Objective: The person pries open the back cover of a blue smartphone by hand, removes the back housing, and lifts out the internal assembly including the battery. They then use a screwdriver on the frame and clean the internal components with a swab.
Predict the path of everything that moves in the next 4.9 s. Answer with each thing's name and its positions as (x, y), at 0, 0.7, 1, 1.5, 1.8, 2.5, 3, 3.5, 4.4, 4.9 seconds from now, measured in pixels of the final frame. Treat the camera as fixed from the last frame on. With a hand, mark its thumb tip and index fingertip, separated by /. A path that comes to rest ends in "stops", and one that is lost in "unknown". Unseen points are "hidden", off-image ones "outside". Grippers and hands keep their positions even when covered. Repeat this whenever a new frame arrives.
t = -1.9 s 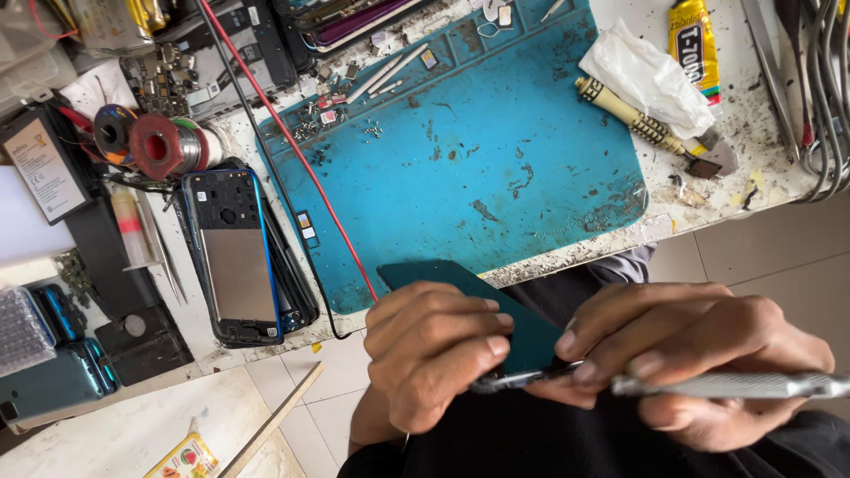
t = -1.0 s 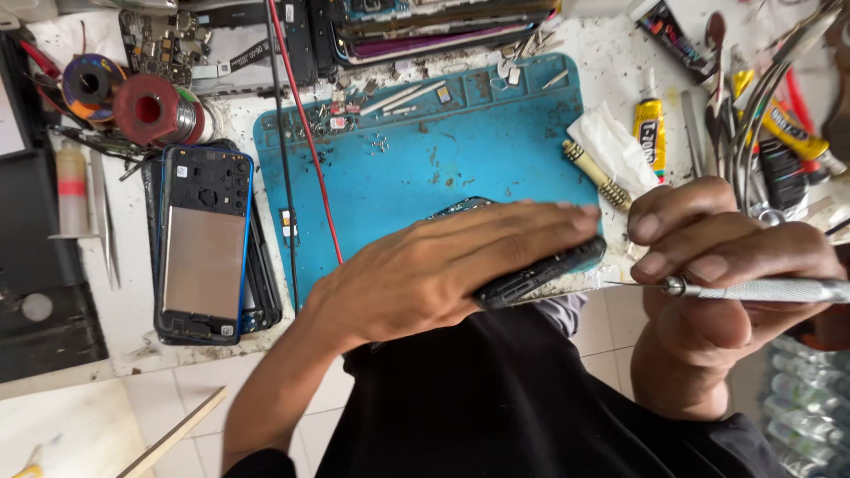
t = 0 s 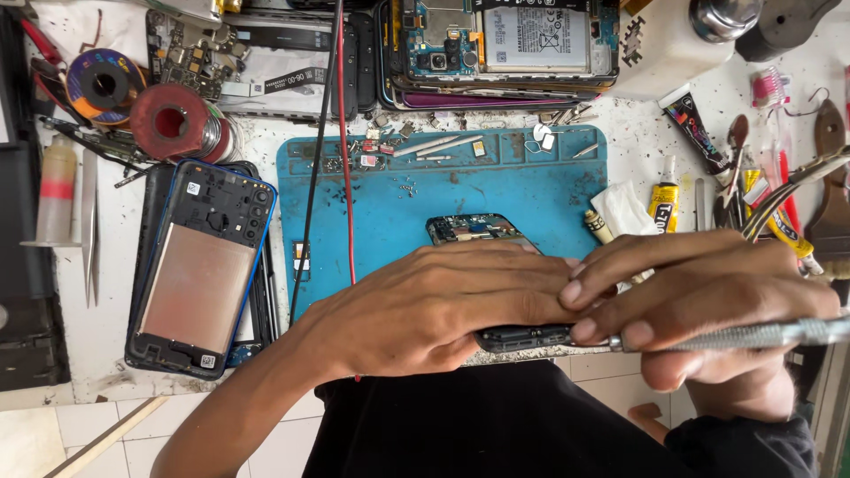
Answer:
opened smartphone with black screen: (505, 281) (513, 266) (513, 264) (514, 250) (510, 246) (514, 251) (515, 280) (517, 294) (498, 310) (494, 321)
silver metal craft knife: (737, 336) (735, 370) (726, 372) (642, 326) (617, 320) (626, 336) (802, 355) (741, 401) (672, 443) (673, 452)
left hand: (484, 326)/(567, 311) (490, 324)/(572, 283) (496, 321)/(575, 279) (507, 297)/(567, 275) (505, 291)/(568, 269) (516, 300)/(560, 278) (492, 315)/(584, 282) (509, 335)/(597, 299) (510, 369)/(553, 330) (505, 377)/(556, 330)
right hand: (685, 375)/(645, 325) (611, 399)/(606, 348) (607, 404)/(603, 346) (633, 344)/(634, 320) (619, 339)/(625, 313) (625, 369)/(634, 337) (770, 377)/(770, 346) (666, 401)/(666, 370) (591, 473)/(579, 406) (583, 464)/(569, 404)

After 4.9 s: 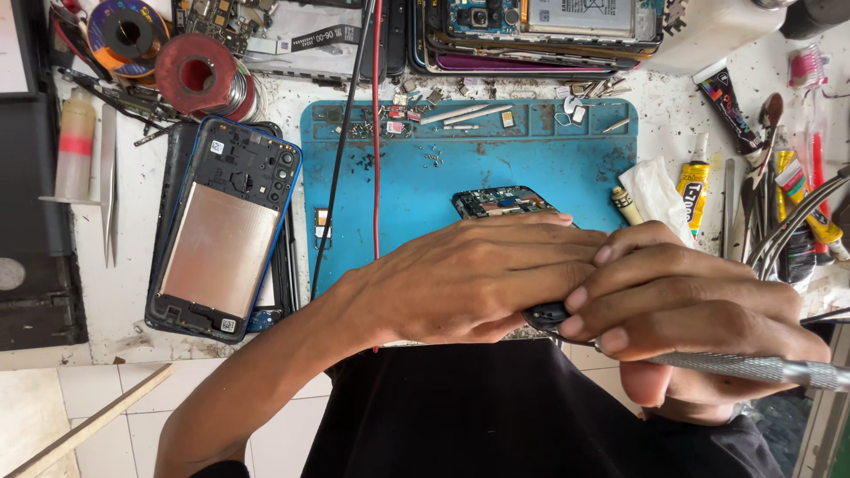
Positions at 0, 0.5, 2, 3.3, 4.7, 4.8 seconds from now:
opened smartphone with black screen: (542, 259) (541, 263) (543, 278) (577, 293) (576, 283) (579, 283)
silver metal craft knife: (737, 365) (745, 373) (795, 392) (840, 377) (816, 386) outside
left hand: (543, 322)/(604, 269) (537, 323)/(601, 274) (526, 316)/(619, 287) (571, 386)/(645, 304) (560, 379)/(628, 296) (562, 379)/(631, 297)
right hand: (644, 379)/(624, 331) (655, 386)/(631, 339) (702, 403)/(671, 343) (771, 401)/(730, 345) (725, 405)/(684, 348) (758, 401)/(716, 337)

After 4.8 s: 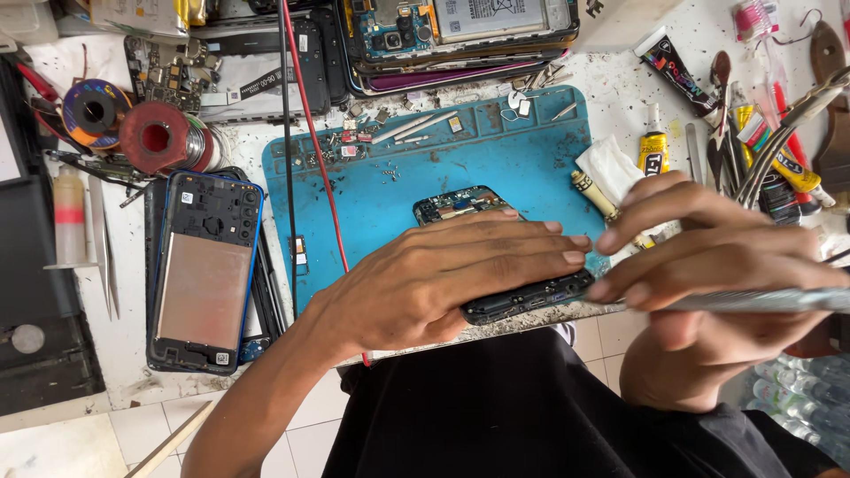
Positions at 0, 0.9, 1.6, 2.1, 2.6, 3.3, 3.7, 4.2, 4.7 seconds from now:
opened smartphone with black screen: (498, 254) (503, 227) (456, 269) (416, 308) (423, 301) (437, 341) (446, 340) (460, 345) (477, 359)
silver metal craft knife: (750, 301) (663, 349) (659, 457) (664, 432) (655, 461) (661, 450) (661, 448) (666, 452) (676, 463)
left hand: (469, 344)/(566, 260) (531, 319)/(588, 331) (478, 304)/(465, 246) (424, 346)/(402, 274) (413, 329)/(401, 269) (471, 376)/(435, 317) (486, 370)/(443, 321) (509, 378)/(469, 333) (524, 393)/(486, 356)
right hand: (665, 339)/(635, 285) (602, 326)/(616, 299) (584, 413)/(615, 384) (610, 401)/(626, 369) (583, 428)/(612, 416) (570, 412)/(599, 401) (574, 415)/(599, 399) (577, 418)/(603, 404) (588, 430)/(609, 413)

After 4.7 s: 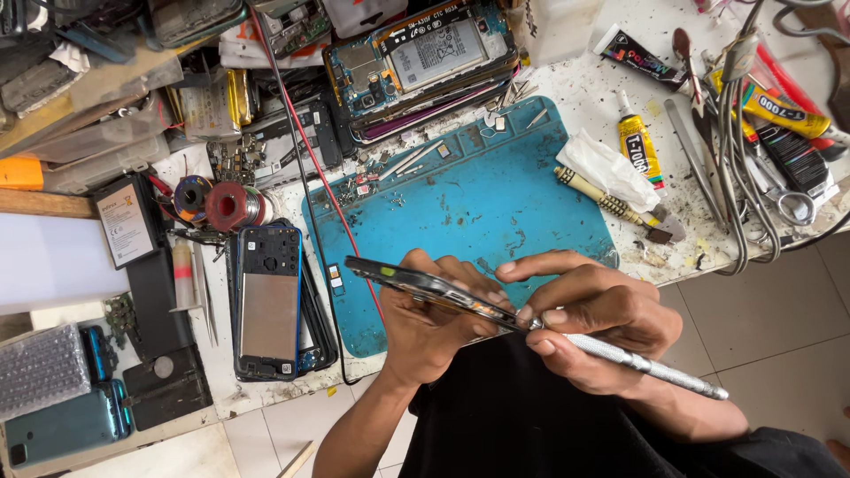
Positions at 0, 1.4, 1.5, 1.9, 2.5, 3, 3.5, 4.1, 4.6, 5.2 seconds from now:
opened smartphone with black screen: (438, 292) (433, 291) (430, 292) (424, 297) (428, 340) (417, 323) (471, 359) (478, 359) (499, 352) (503, 353)
silver metal craft knife: (622, 356) (630, 355) (632, 358) (645, 378) (671, 378) (701, 323) (716, 351) (711, 338) (714, 358) (736, 354)
left hand: (493, 324)/(453, 294) (488, 326)/(452, 291) (480, 326)/(446, 289) (462, 328)/(429, 285) (441, 371)/(420, 313) (474, 330)/(441, 300) (501, 355)/(479, 330) (506, 351)/(486, 330) (526, 353)/(493, 323) (529, 356)/(500, 325)
right hand: (537, 338)/(554, 320) (546, 340)/(564, 323) (546, 340)/(566, 326) (562, 359)/(580, 342) (610, 361)/(619, 341) (621, 318)/(618, 297) (668, 400)/(635, 373) (662, 394)/(632, 358) (655, 395)/(628, 362) (691, 383)/(666, 350)

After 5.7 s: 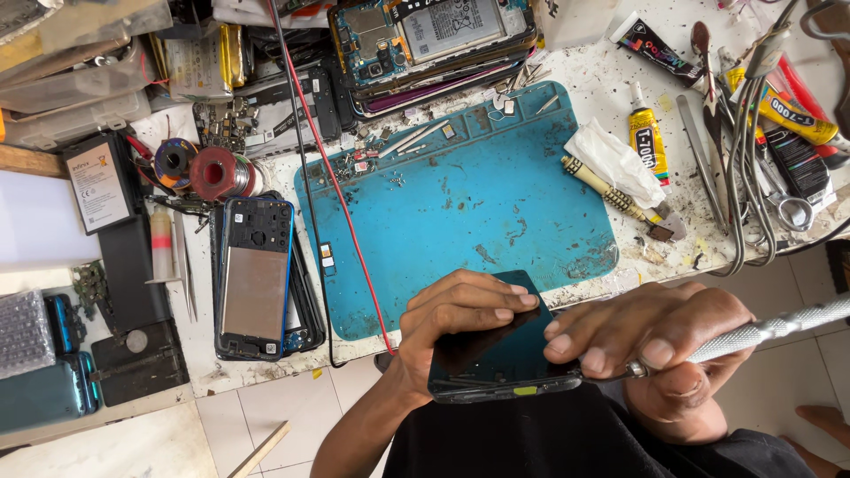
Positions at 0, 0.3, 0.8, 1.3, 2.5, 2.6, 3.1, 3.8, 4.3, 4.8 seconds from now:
opened smartphone with black screen: (499, 343) (499, 343) (505, 329) (511, 317) (537, 314) (530, 320) (446, 309) (435, 335) (437, 314) (403, 335)
silver metal craft knife: (741, 337) (737, 350) (713, 367) (700, 384) (740, 313) (731, 319) (685, 340) (741, 319) (739, 321) (732, 370)
left hand: (527, 347)/(503, 315) (527, 352)/(500, 315) (520, 318)/(505, 303) (512, 318)/(515, 290) (444, 334)/(415, 310) (435, 339)/(404, 306) (406, 324)/(399, 289) (406, 352)/(387, 316) (412, 329)/(389, 299) (373, 348)/(359, 315)
right hand: (690, 381)/(658, 348) (680, 386)/(654, 347) (625, 396)/(603, 360) (589, 403)/(579, 363) (701, 338)/(744, 301) (695, 349)/(729, 316) (719, 321)/(643, 305) (756, 339)/(702, 299) (710, 330)/(722, 288) (656, 373)/(681, 335)

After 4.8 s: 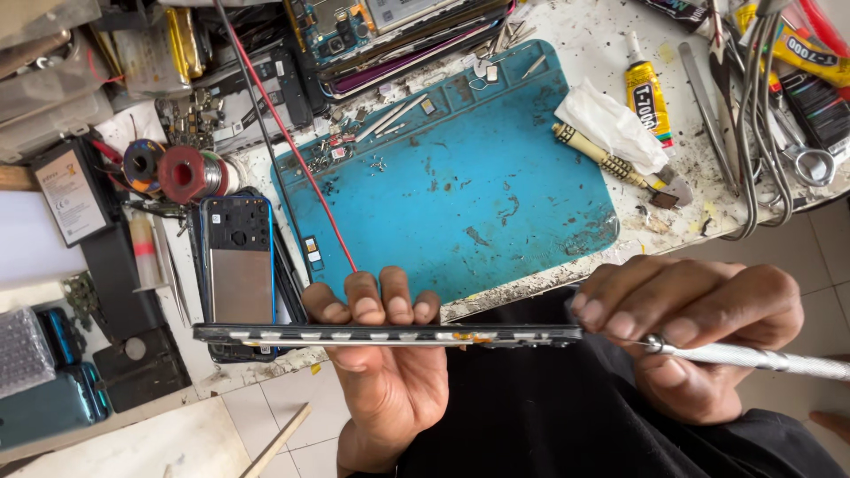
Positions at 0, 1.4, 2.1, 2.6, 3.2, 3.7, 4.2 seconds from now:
opened smartphone with black screen: (389, 336) (427, 334) (456, 349) (452, 363) (463, 350) (423, 310) (373, 275)
silver metal craft knife: (750, 357) (719, 349) (725, 364) (726, 398) (734, 408) (818, 291) (677, 146)
left hand: (357, 354)/(341, 318) (441, 349)/(413, 321) (521, 353)/(488, 326) (502, 365)/(491, 334) (516, 357)/(505, 322) (432, 309)/(405, 306) (334, 275)/(339, 251)
right hand: (664, 363)/(691, 319) (591, 343)/(622, 324) (581, 362)/(612, 341) (585, 396)/(615, 375) (593, 406)/(622, 384) (626, 267)/(620, 250) (645, 148)/(671, 128)

